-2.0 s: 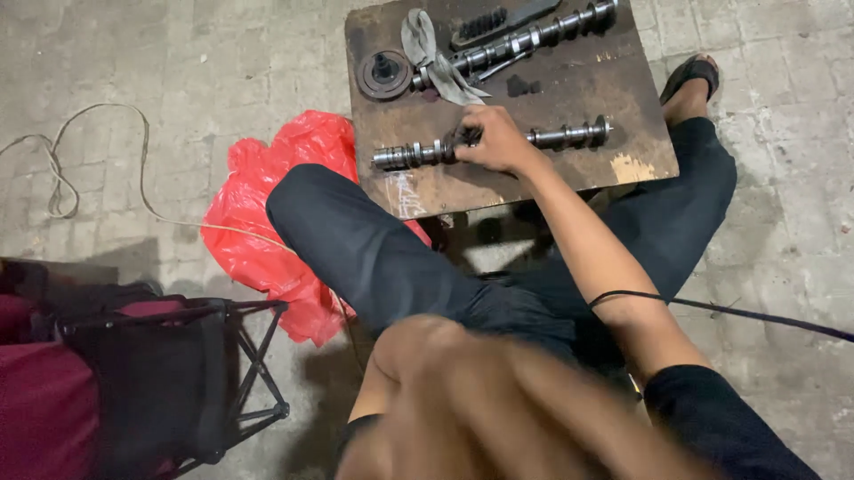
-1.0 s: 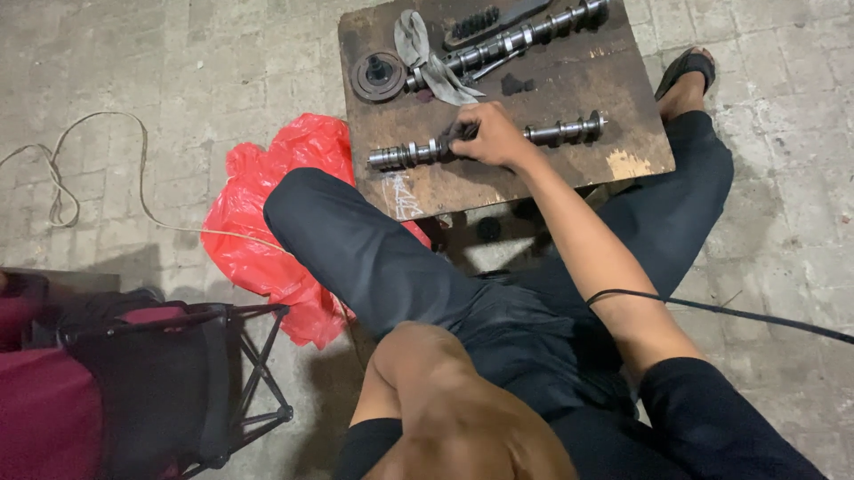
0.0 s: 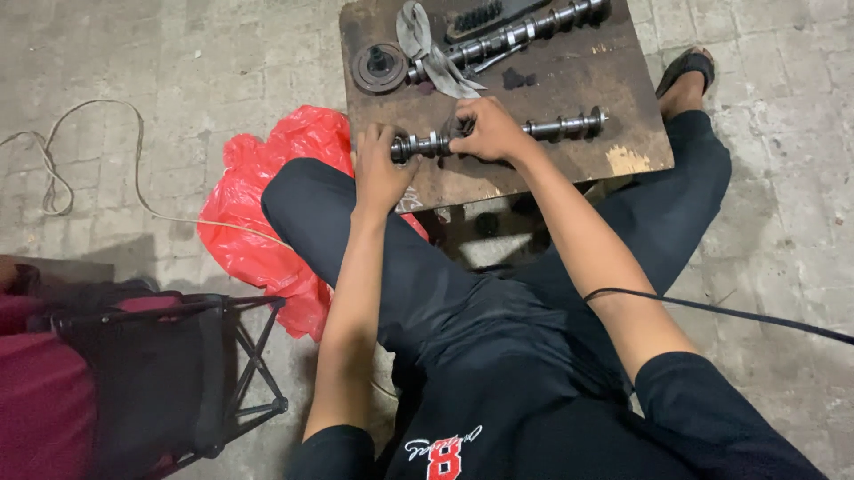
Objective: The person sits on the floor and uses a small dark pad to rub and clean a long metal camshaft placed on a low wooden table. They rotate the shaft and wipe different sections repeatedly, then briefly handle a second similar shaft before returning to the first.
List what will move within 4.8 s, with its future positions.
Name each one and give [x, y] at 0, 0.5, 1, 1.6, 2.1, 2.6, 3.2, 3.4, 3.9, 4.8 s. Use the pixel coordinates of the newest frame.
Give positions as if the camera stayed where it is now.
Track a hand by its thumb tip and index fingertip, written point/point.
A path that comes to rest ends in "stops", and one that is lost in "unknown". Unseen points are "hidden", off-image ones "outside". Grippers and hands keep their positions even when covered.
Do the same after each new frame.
metal camshaft without pulley: [488, 136] [491, 136] [493, 145] [496, 126] [492, 125] stops
small dark abrasive pad: [459, 127] [459, 119] [483, 99] [473, 156] [466, 158] [461, 149] [461, 139] [467, 163] [494, 135] [472, 142]
left hand: [419, 162]/[403, 141] [422, 160]/[407, 135] [426, 166]/[411, 152] [443, 172]/[423, 164] [444, 169]/[429, 161] [446, 166]/[433, 159] stops
right hand: [450, 144]/[468, 140] [448, 130]/[465, 130] [469, 106]/[474, 111] [465, 152]/[467, 149] [468, 155]/[464, 149] [463, 147]/[459, 142] [464, 144]/[461, 142] [470, 163]/[468, 160] [490, 136]/[488, 129] [471, 143]/[471, 137]

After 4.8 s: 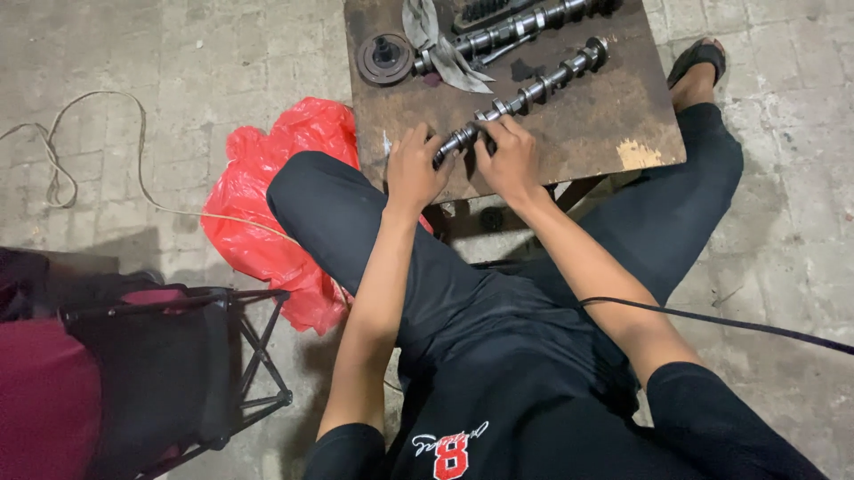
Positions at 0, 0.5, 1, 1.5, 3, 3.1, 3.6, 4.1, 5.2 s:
right hand: [481, 137]/[480, 131] [478, 135]/[479, 132] [476, 163]/[479, 127] [471, 171]/[474, 129] [481, 129]/[486, 131] [483, 133]/[487, 132] [488, 128]/[481, 131] [475, 143]/[474, 144] [474, 146]/[476, 139]

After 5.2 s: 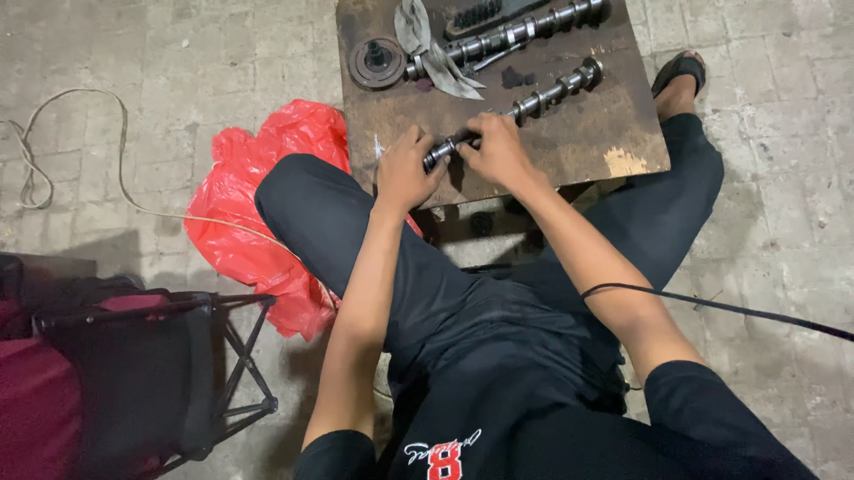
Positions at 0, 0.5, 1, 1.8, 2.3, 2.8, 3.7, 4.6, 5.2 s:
small dark abrasive pad: [466, 136] [463, 139] [462, 137] [450, 122] [449, 118] [448, 127] [468, 139] [466, 146] [461, 148]
left hand: [444, 162]/[435, 151] [443, 161]/[438, 147] [445, 162]/[435, 151] [436, 162]/[434, 151] [434, 164]/[432, 151] [438, 159]/[431, 145] [447, 159]/[431, 151] [453, 151]/[452, 139] [455, 158]/[442, 130]
right hand: [465, 146]/[466, 140] [465, 145]/[464, 146] [464, 145]/[462, 140] [461, 127]/[465, 125] [456, 129]/[465, 122] [469, 135]/[468, 134] [465, 146]/[461, 138] [465, 148]/[466, 135] [468, 153]/[465, 153]

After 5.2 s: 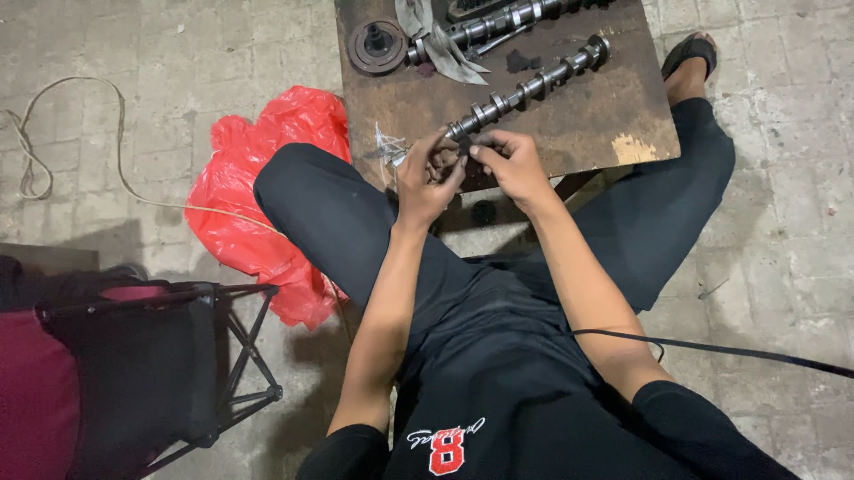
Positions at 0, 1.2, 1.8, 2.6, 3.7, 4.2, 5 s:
small dark abrasive pad: [466, 144] [468, 151] [466, 152] [468, 161] [497, 143] [580, 79] [555, 89]
left hand: [460, 155]/[446, 126] [457, 153]/[460, 142] [459, 159]/[464, 148] [464, 163]/[467, 156] [451, 154]/[451, 143] [478, 148]/[470, 135] [471, 139]/[463, 133]
right hand: [473, 148]/[470, 148] [467, 164]/[468, 145] [474, 149]/[477, 164] [465, 172]/[475, 163] [483, 158]/[491, 147] [555, 82]/[576, 83] [559, 87]/[551, 89]

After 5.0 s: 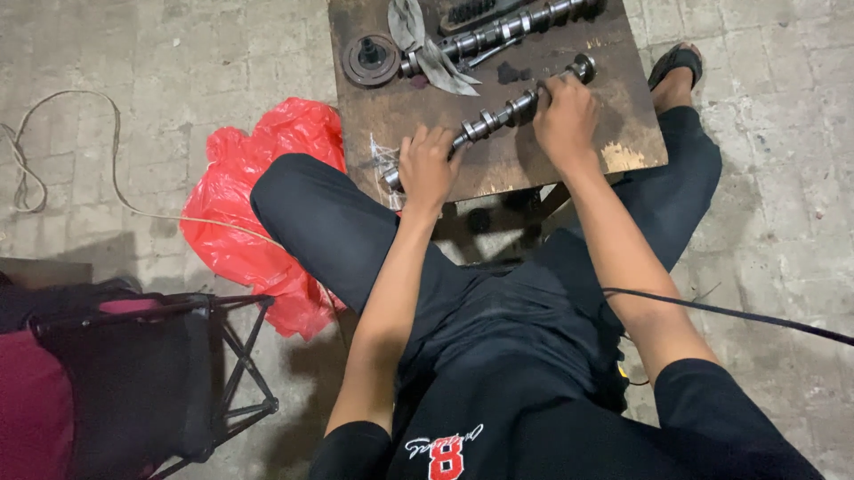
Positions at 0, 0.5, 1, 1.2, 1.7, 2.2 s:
right hand: [548, 90]/[541, 92] [544, 97]/[550, 78] [556, 97]/[556, 106] [544, 98]/[545, 99] [544, 90]/[549, 90] [547, 83]/[546, 98]

